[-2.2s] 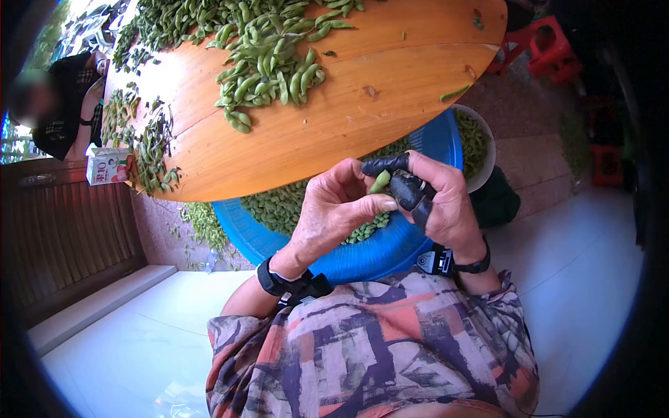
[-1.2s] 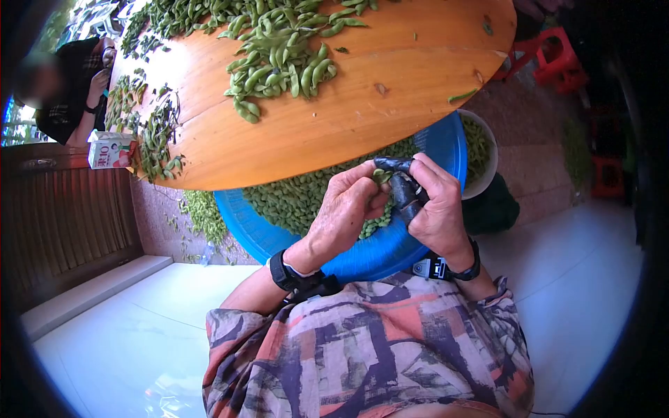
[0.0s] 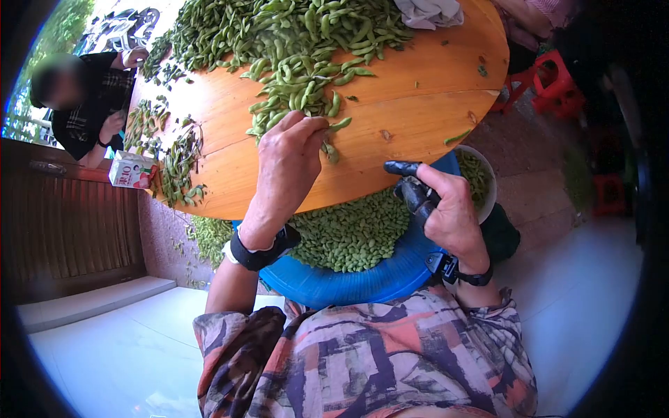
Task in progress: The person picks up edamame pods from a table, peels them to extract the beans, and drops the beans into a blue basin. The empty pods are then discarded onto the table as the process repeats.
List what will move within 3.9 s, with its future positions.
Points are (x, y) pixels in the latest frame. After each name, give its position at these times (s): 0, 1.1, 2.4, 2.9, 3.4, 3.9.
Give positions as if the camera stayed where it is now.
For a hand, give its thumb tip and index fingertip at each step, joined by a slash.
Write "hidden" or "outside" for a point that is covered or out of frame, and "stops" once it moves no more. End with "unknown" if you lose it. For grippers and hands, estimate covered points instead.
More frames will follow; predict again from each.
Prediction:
green edamame pod: (339, 125) (394, 203) (492, 169) hidden hidden hidden
green edamame pod: (330, 153) (330, 153) (330, 153) (342, 142) (388, 173) (389, 198)
left hand: (323, 136)/(324, 127) (397, 207)/(392, 199) (375, 232)/(378, 222) (340, 155)/(336, 142) (381, 179)/(380, 172) (388, 199)/(375, 172)
right hand: (418, 192)/(398, 166) (405, 214)/(399, 203) (502, 192)/(499, 176) (467, 186)/(466, 171) (422, 191)/(404, 175) (413, 197)/(391, 191)

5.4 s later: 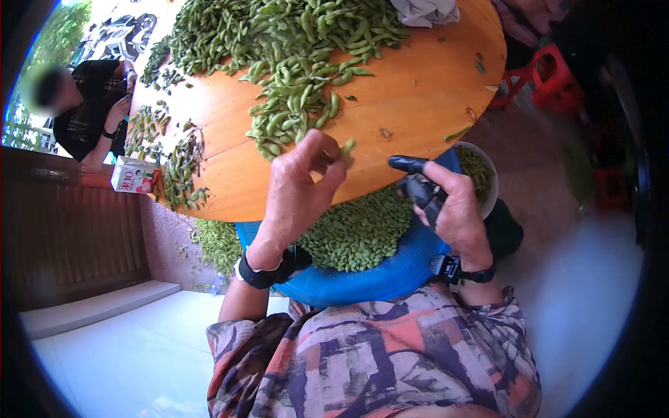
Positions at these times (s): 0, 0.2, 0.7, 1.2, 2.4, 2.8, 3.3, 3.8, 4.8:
green edamame pod: (347, 148) (379, 177) (389, 194) (397, 208) hidden hidden hidden hidden hidden
green edamame pod: hidden (329, 153) (329, 153) (329, 153) (332, 149) (359, 169) (397, 190) (402, 200) (392, 203)
left hand: (341, 163)/(338, 159) (370, 195)/(368, 189) (385, 206)/(369, 195) (401, 213)/(401, 196) (333, 173)/(332, 159) (358, 174)/(357, 176) (385, 191)/(383, 196) (406, 209)/(398, 208) (388, 203)/(400, 204)
right hand: (420, 187)/(397, 163) (403, 190)/(388, 192) (408, 201)/(394, 199) (411, 218)/(406, 210) (513, 191)/(512, 165) (430, 196)/(411, 185) (417, 195)/(398, 190) (417, 211)/(408, 208) (410, 220)/(408, 203)

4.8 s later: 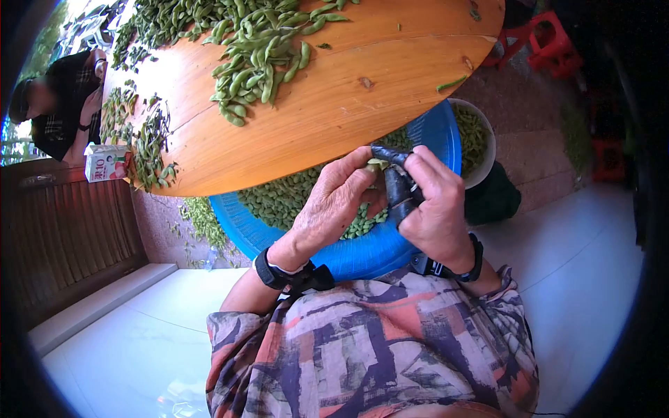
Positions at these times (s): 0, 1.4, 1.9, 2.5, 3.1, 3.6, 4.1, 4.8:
green edamame pod: (305, 54) (383, 131) (376, 163) (380, 162) (378, 161) (372, 164) (374, 169) hidden
left hand: (372, 164)/(388, 165) (368, 144)/(370, 134) (363, 172)/(361, 168) (376, 173)/(367, 178) (368, 153)/(368, 170) (370, 168)/(383, 164) (361, 177)/(374, 153) (262, 94)/(256, 91)
right hand: (400, 185)/(396, 164) (416, 149)/(395, 138) (403, 165)/(384, 162) (398, 183)/(387, 172) (404, 169)/(396, 167) (393, 188)/(387, 164) (389, 180)/(382, 161) (521, 156)/(514, 121)

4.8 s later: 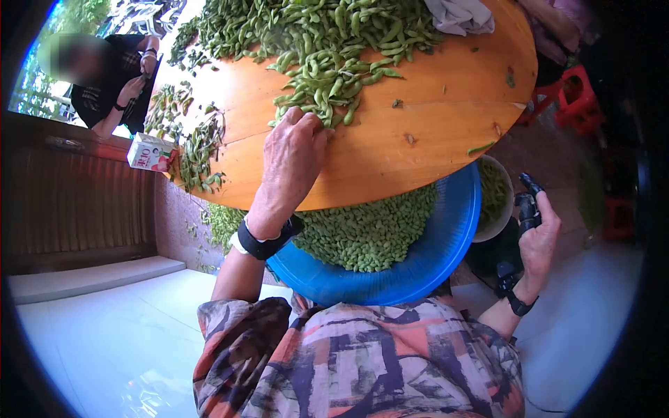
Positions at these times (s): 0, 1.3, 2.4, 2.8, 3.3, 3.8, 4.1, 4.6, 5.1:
left hand: (321, 132)/(316, 128) (404, 207)/(406, 212) (412, 206)/(419, 219) (407, 204)/(421, 211) (412, 211)/(419, 223) (419, 216)/(414, 216) (416, 215)/(408, 230) (419, 225)/(414, 232) (421, 230)/(414, 217)
right hand: (530, 215)/(528, 184) (439, 200)/(417, 199) (424, 227)/(422, 208) (429, 232)/(429, 211) (435, 221)/(426, 217) (428, 217)/(428, 206) (428, 213)/(433, 196) (447, 208)/(427, 194) (444, 247)/(439, 230)

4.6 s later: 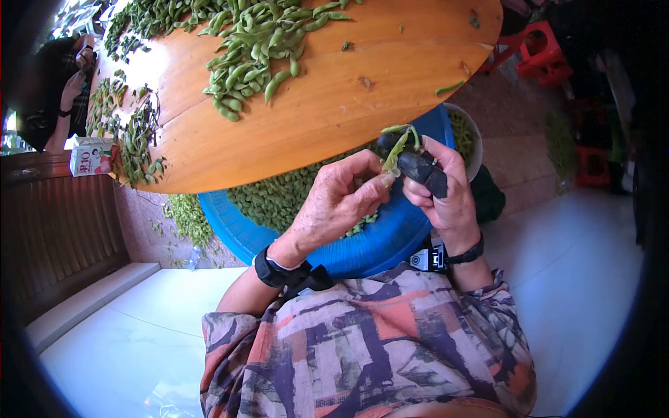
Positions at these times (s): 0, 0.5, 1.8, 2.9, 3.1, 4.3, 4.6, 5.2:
green edamame pod: (397, 148) (386, 163) (399, 191) (379, 172) (376, 174) hidden hidden hidden
green edamame pod: (275, 85) (275, 85) (275, 85) (275, 85) (275, 85) (369, 143) (379, 145) (388, 142)
left hand: (391, 180)/(386, 189) (394, 185)/(383, 171) (391, 199)/(386, 204) (374, 178)/(383, 191) (369, 184)/(383, 188) (362, 157)/(360, 162) (369, 155)/(360, 156) (377, 143)/(381, 160)
right hand: (422, 156)/(396, 143) (423, 202)/(415, 184) (420, 191)/(404, 188) (402, 195)/(401, 178) (399, 188)/(400, 179) (396, 157)/(375, 172) (407, 146)/(375, 148) (417, 151)/(401, 153)

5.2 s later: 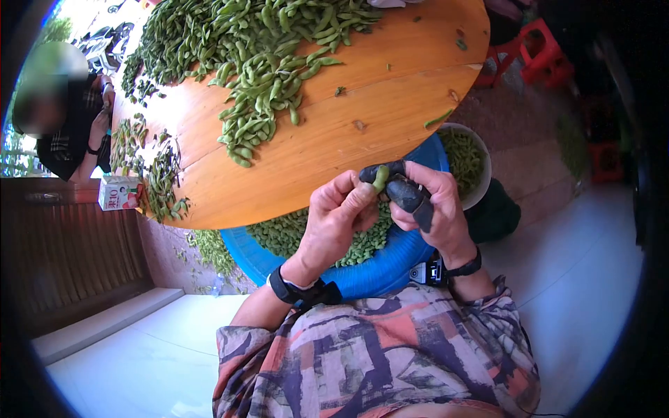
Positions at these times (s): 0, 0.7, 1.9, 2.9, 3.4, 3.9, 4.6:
green edamame pod: (380, 179) (383, 193) (495, 155) hidden hidden hidden hidden
green edamame pod: hidden hidden hidden (369, 185) (376, 189) (378, 201) (379, 192)
left hand: (367, 184)/(372, 198) (380, 201)/(379, 183) (339, 186)/(340, 179) (367, 193)/(359, 190) (370, 195)/(351, 192) (379, 211)/(372, 182) (367, 198)/(383, 168)
right hand: (400, 188)/(388, 191) (409, 214)/(401, 199) (513, 179)/(508, 153) (390, 200)/(382, 208) (394, 208)/(381, 200) (395, 206)/(387, 211) (396, 208)/(393, 196)

